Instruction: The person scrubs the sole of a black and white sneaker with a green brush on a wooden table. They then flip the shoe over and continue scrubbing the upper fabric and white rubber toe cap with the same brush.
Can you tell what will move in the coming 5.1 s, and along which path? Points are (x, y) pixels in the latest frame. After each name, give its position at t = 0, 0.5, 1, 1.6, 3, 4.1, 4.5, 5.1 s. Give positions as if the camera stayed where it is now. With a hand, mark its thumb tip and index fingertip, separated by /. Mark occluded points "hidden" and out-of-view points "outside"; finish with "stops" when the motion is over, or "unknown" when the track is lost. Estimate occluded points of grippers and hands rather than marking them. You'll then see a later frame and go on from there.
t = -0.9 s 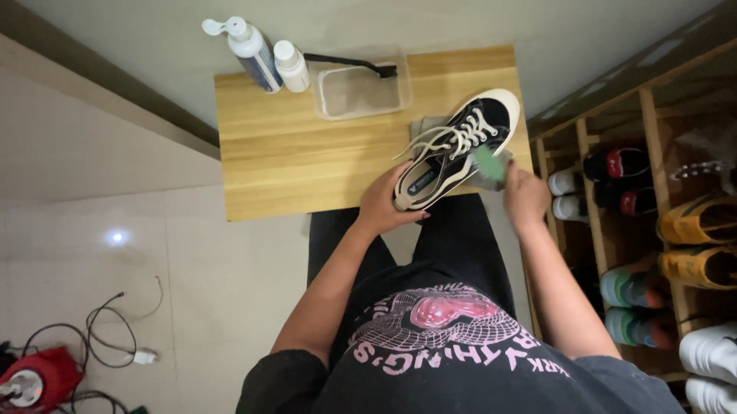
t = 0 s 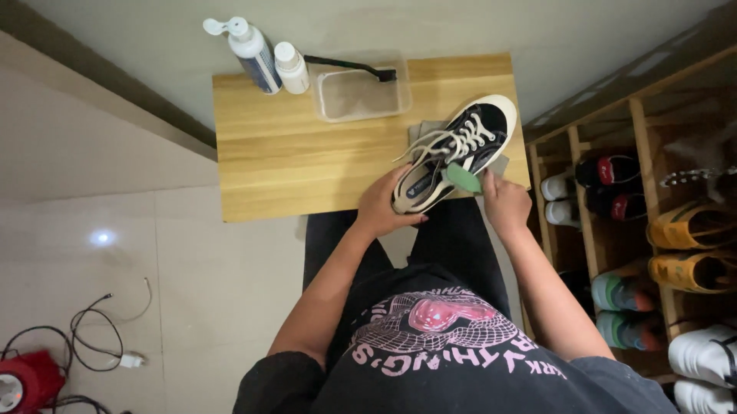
green scrubbing brush: (465, 179) (432, 190) (415, 185) (422, 201) (427, 192) (420, 199) (419, 202) (407, 198)
right hand: (487, 176)/(491, 191) (459, 192)/(458, 188) (437, 178)/(449, 193) (442, 191)/(455, 208) (448, 185)/(459, 206) (438, 199)/(452, 204) (437, 208)/(426, 199) (413, 183)/(406, 190)

